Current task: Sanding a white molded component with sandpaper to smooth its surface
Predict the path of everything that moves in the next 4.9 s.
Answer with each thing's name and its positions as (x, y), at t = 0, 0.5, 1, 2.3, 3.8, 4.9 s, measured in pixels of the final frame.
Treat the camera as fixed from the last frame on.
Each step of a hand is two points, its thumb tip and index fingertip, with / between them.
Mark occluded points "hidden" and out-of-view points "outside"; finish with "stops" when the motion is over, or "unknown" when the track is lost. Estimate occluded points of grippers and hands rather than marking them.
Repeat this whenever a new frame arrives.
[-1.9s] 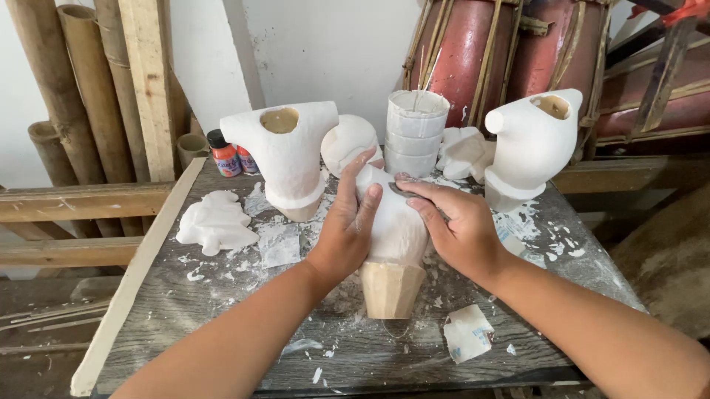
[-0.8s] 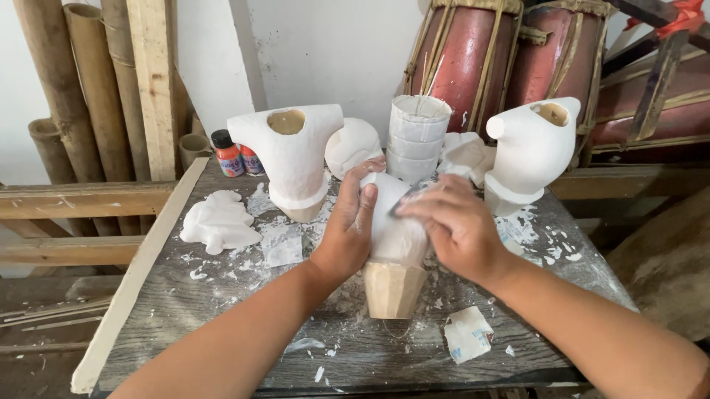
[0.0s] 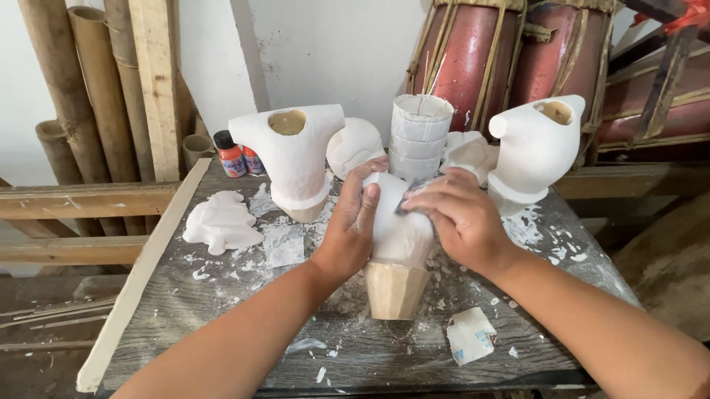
right hand: (418, 202)/(403, 207) (399, 247)/(385, 259) (416, 216)/(398, 222) (413, 223)/(393, 234) (429, 197)/(416, 195) (413, 233)/(392, 239)

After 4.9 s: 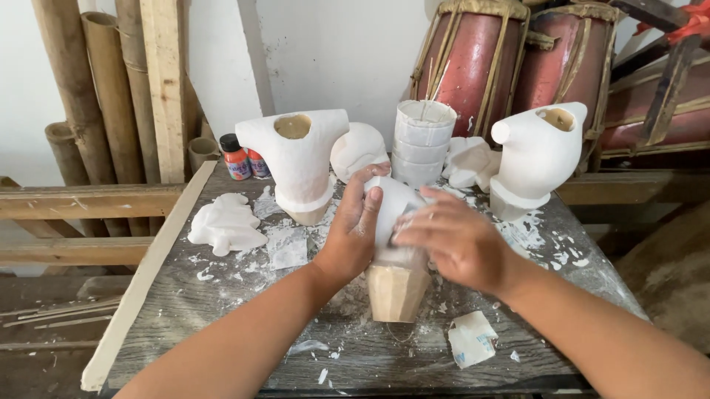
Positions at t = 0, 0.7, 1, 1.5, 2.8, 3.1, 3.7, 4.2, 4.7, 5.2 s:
right hand: (413, 236)/(392, 242) (417, 217)/(403, 223) (412, 231)/(395, 242) (404, 244)/(392, 256) (399, 250)/(393, 262) (398, 254)/(389, 267) (405, 243)/(395, 250) (422, 207)/(414, 211) (396, 252)/(389, 261) (421, 206)/(417, 210)

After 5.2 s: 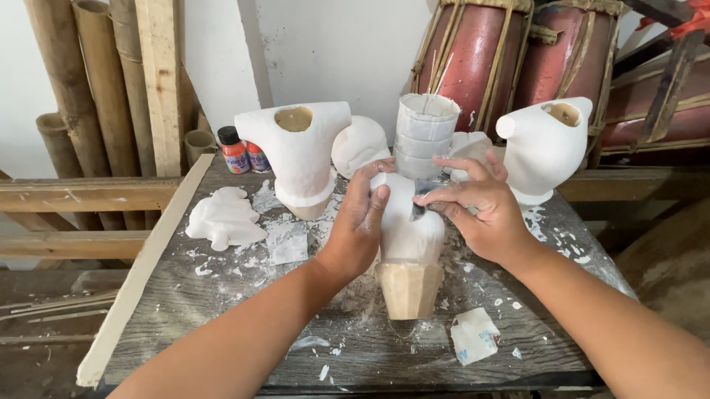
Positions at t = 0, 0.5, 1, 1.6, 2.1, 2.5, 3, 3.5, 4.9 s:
left hand: (384, 187)/(394, 169) (384, 187)/(392, 169) (385, 187)/(393, 167) (383, 186)/(391, 170) (385, 184)/(393, 167) (385, 185)/(394, 167) (386, 185)/(394, 168) (385, 185)/(395, 168) (371, 176)/(381, 162)
right hand: (427, 203)/(422, 206) (402, 248)/(391, 260) (427, 205)/(418, 210) (431, 207)/(423, 213) (407, 249)/(396, 259) (426, 220)/(414, 227) (417, 238)/(404, 249) (442, 198)/(428, 201) (406, 246)/(392, 259)

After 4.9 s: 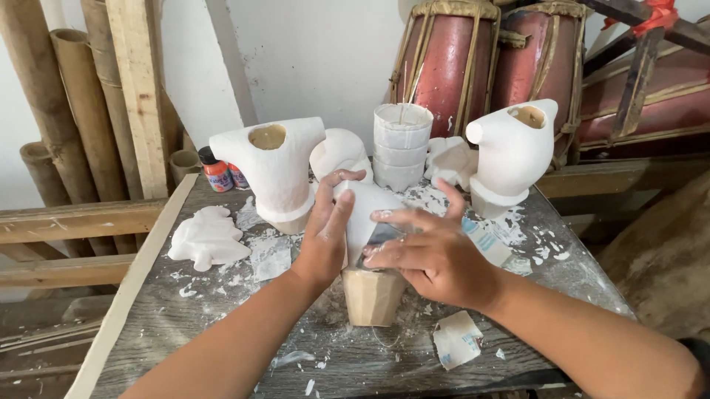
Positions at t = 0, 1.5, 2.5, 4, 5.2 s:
left hand: (342, 191)/(353, 176) (354, 193)/(356, 181) (354, 193)/(356, 181) (353, 194)/(355, 180) (358, 197)/(360, 182)
right hand: (381, 257)/(367, 271) (392, 248)/(379, 261) (378, 264)/(370, 275) (405, 214)/(393, 223) (405, 211)/(393, 214)

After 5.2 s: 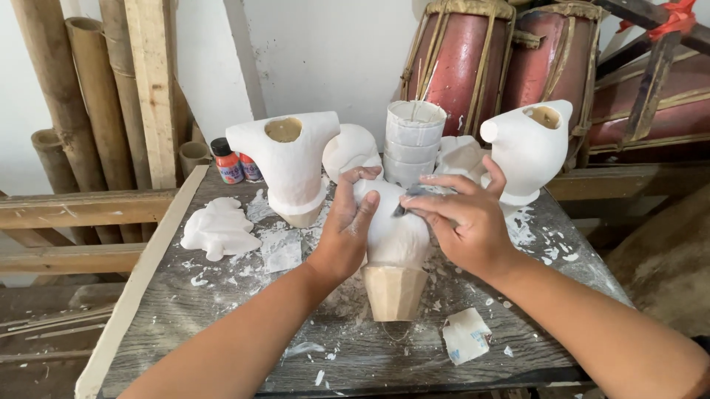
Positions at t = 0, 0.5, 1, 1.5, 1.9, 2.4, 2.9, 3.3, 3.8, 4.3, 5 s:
left hand: (372, 192)/(373, 178) (372, 192)/(373, 179) (376, 193)/(377, 179) (368, 189)/(391, 171) (364, 190)/(389, 170) (366, 190)/(388, 173) (376, 194)/(377, 174) (364, 191)/(367, 170) (363, 184)/(368, 166) (364, 185)/(371, 169) (365, 189)/(353, 172)
right hand: (419, 207)/(407, 210) (404, 238)/(391, 249) (416, 212)/(402, 221) (404, 228)/(394, 237) (412, 214)/(403, 219) (391, 253)/(380, 258) (416, 214)/(403, 225) (398, 251)/(386, 265) (420, 208)/(409, 216) (399, 242)/(387, 255) (447, 180)/(455, 161)

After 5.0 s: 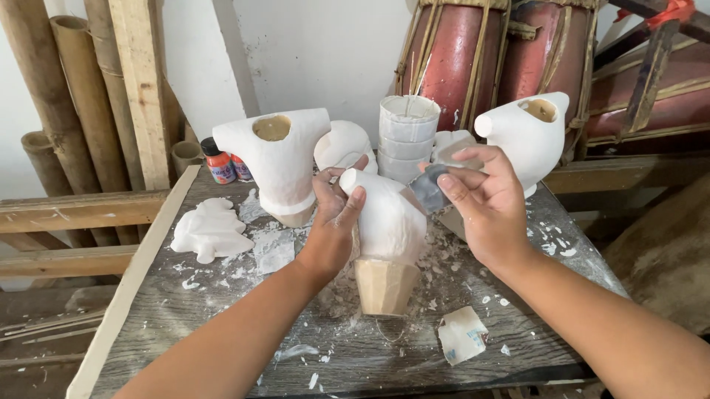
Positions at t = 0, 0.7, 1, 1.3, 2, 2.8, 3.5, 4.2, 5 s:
left hand: (356, 189)/(344, 172) (374, 199)/(346, 159) (383, 203)/(364, 166) (399, 215)/(384, 188) (389, 200)/(382, 199) (384, 206)/(383, 210) (390, 211)/(388, 209) (392, 210)/(386, 202) (363, 192)/(352, 163)
right hand: (440, 179)/(447, 158) (439, 187)/(410, 166) (424, 192)/(415, 194) (429, 193)/(425, 211) (432, 193)/(438, 162) (419, 203)/(424, 198) (402, 229)/(418, 201) (413, 228)/(433, 229) (411, 209)/(394, 188)

